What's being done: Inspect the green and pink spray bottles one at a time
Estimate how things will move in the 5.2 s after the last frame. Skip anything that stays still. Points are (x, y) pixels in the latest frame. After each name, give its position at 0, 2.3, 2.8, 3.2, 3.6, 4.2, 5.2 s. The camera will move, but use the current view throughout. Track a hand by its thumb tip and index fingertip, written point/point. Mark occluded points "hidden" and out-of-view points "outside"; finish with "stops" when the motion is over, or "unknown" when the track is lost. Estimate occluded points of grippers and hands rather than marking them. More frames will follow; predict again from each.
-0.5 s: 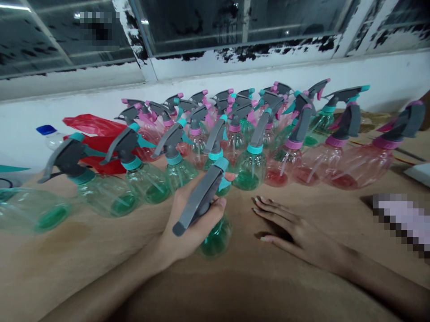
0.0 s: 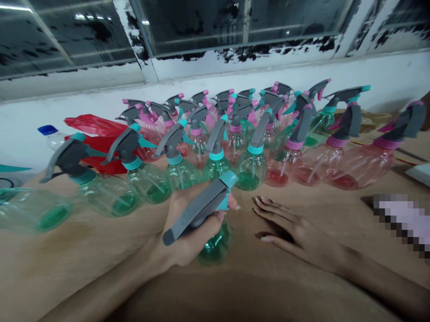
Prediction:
green spray bottle with grey and teal trigger: (211, 228) hidden hidden (53, 208) (52, 198) stops
green spray bottle with grey and teal trigger: (99, 185) (55, 209) (64, 204) (54, 216) outside hidden (207, 228)
right hand: (267, 238)/(255, 209) (87, 214)/(99, 177) (85, 209)/(105, 181) (83, 220)/(107, 189) (60, 273)/(88, 219) outside/(152, 275) (244, 242)/(234, 205)

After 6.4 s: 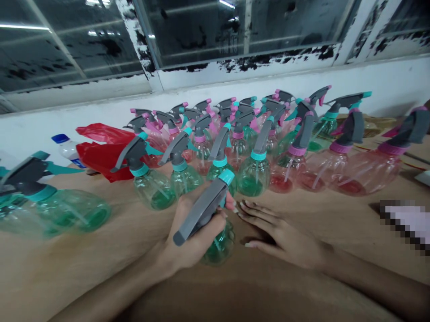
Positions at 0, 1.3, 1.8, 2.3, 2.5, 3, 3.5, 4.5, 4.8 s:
left hand: (223, 216)/(235, 206) (226, 207)/(229, 212) (225, 208)/(230, 213) (225, 208)/(234, 206) (223, 213)/(240, 198) (225, 212)/(239, 188) (226, 208)/(233, 215) (224, 210)/(239, 188) (224, 210)/(240, 188)

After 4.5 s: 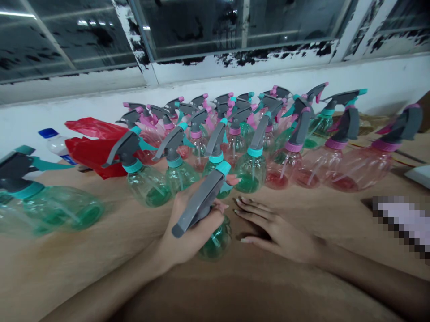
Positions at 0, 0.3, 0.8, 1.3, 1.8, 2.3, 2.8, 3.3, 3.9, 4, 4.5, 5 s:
left hand: (219, 207)/(234, 184) (219, 206)/(235, 184) (221, 207)/(230, 202) (221, 206)/(223, 212) (221, 205)/(224, 207) (220, 204)/(224, 208) (221, 204)/(225, 212) (218, 211)/(233, 204) (221, 201)/(226, 210) stops

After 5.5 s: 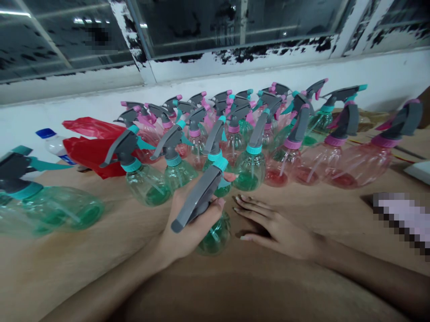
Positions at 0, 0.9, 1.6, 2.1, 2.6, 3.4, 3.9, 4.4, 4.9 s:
green spray bottle with grey and teal trigger: (210, 218) (210, 222) (212, 224) (208, 227) (145, 249) (106, 200) (102, 195) (101, 190) (101, 190)
left hand: (220, 198)/(226, 208) (220, 205)/(230, 203) (223, 202)/(228, 211) (220, 204)/(230, 196) (154, 230)/(155, 204) (59, 273)/(68, 250) (84, 260)/(95, 244) (101, 260)/(111, 249) (94, 261)/(111, 253)
right hand: (246, 240)/(234, 208) (246, 240)/(234, 208) (245, 240)/(234, 208) (241, 253)/(230, 214) (126, 298)/(149, 231) (97, 221)/(114, 185) (91, 214)/(110, 176) (128, 208)/(141, 176) (130, 195)/(150, 163)

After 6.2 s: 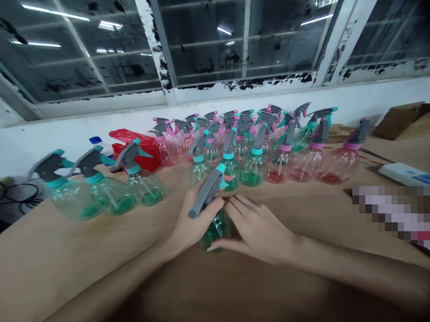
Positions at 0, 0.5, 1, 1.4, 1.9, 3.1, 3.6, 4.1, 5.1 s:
green spray bottle with grey and teal trigger: (213, 216) (222, 201) (218, 202) (220, 198) hidden (218, 197) (218, 198) (216, 202) (217, 197)
left hand: (220, 197)/(230, 176) (229, 187)/(239, 168) (222, 188)/(231, 175) (226, 188)/(239, 173) unknown
right hand: (210, 250)/(218, 209) (255, 228)/(246, 205) (253, 222)/(242, 203) stops

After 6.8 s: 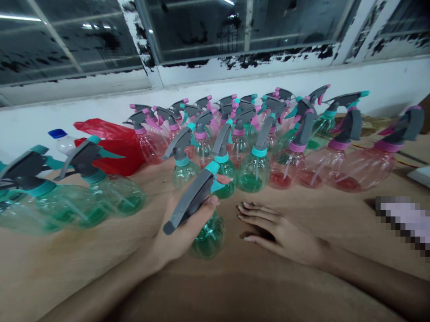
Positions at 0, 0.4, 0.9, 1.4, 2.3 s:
left hand: (215, 196)/(223, 179) (217, 195)/(223, 179) (218, 195)/(220, 204) (215, 196)/(221, 191) (215, 198)/(215, 203)

